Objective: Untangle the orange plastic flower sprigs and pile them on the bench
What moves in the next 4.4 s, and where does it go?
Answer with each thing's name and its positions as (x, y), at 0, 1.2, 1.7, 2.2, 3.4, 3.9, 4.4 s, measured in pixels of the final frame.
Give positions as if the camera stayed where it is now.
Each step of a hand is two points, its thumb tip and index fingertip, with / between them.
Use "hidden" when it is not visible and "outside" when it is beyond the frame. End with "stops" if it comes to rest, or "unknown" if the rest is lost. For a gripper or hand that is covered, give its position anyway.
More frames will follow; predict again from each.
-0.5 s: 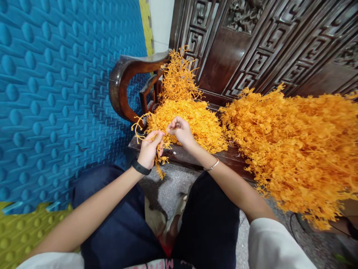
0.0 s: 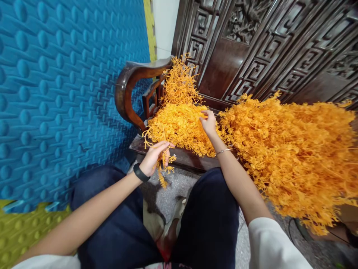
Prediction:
orange plastic flower sprig: (158, 155) (149, 151) (143, 140) (146, 145) (153, 148) (158, 148) (158, 147)
left hand: (171, 144)/(175, 146) (165, 134)/(157, 146) (155, 129)/(150, 141) (157, 133)/(154, 143) (163, 139)/(163, 144) (168, 132)/(167, 138) (163, 138)/(163, 139)
right hand: (201, 118)/(202, 114) (194, 116)/(196, 117) (187, 127)/(184, 126) (164, 152)/(163, 154) (164, 136)/(168, 137) (188, 114)/(187, 114) (195, 118)/(196, 114)

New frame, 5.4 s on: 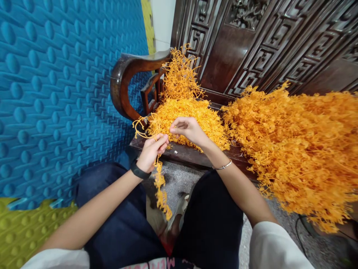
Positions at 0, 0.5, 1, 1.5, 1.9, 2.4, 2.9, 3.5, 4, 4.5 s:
orange plastic flower sprig: (156, 158) (146, 165) (152, 145) (152, 142) (153, 147) (159, 176) (155, 152) (157, 144) (147, 145) (144, 147)
left hand: (171, 135)/(167, 144) (161, 141)/(158, 148) (156, 137)/(165, 138) (151, 135)/(163, 132) (143, 128)/(161, 139) (143, 193)/(157, 144) (182, 142)/(176, 138) (191, 123)/(181, 127) (187, 133)/(179, 137) (174, 129)/(175, 131)
right hand: (168, 131)/(173, 130) (206, 103)/(206, 104) (193, 119)/(193, 113) (171, 138)/(168, 143) (159, 142)/(152, 168) (173, 139)/(169, 140) (168, 130)/(169, 129) (184, 110)/(189, 115) (213, 102)/(215, 105) (185, 119)/(181, 119)

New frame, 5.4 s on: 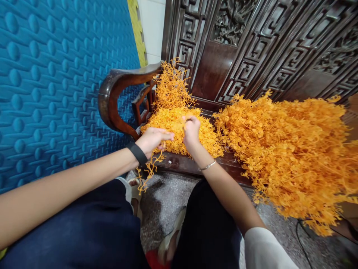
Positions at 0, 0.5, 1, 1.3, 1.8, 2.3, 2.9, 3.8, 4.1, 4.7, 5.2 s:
orange plastic flower sprig: (152, 160) (156, 157) (158, 162) (152, 163) (150, 161) (148, 157) (145, 158) (146, 158) (148, 158) (141, 166) (142, 168)
left hand: (177, 136)/(173, 139) (180, 131)/(177, 140) (179, 145)/(180, 152) (167, 149)/(169, 154) (171, 149)/(166, 149) (170, 142)/(165, 149) (169, 142)/(166, 147) (159, 138)/(160, 138) (165, 138)/(160, 138) (166, 146)/(162, 150) (165, 145)/(161, 153)
right hand: (180, 119)/(181, 120) (187, 118)/(189, 118) (204, 115)/(207, 113) (202, 116)/(203, 115) (168, 139)/(168, 136) (162, 133)/(170, 134) (178, 116)/(181, 120) (162, 143)/(163, 138) (165, 137)/(170, 134) (166, 134)/(170, 132) (194, 110)/(195, 114)

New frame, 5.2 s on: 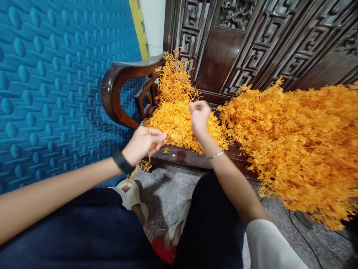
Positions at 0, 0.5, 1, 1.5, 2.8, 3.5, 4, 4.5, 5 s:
orange plastic flower sprig: (145, 159) (150, 151) (150, 156) (141, 151) (134, 158) (149, 155) (150, 158) (133, 149) (124, 123)
left hand: (168, 137)/(164, 145) (169, 132)/(169, 136) (170, 132)/(169, 142) (161, 117)/(163, 128) (168, 130)/(168, 139) (163, 116)/(171, 115) (167, 120)/(168, 111) (166, 128)/(159, 141) (142, 125)/(135, 139)
right hand: (197, 102)/(198, 106) (195, 110)/(197, 108) (172, 134)/(175, 130) (213, 105)/(214, 104) (182, 121)/(186, 121) (204, 112)/(202, 110) (157, 142)/(163, 141) (171, 132)/(177, 136) (199, 120)/(202, 124)

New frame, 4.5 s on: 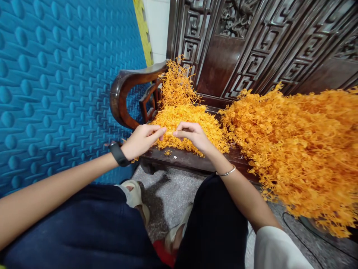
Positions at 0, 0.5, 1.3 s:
orange plastic flower sprig: (137, 149) (129, 125) (150, 145)
left hand: (168, 131)/(161, 142) (146, 127)/(139, 140) (153, 120)/(160, 128)
right hand: (173, 135)/(179, 138) (200, 123)/(203, 127) (204, 119)/(208, 121)

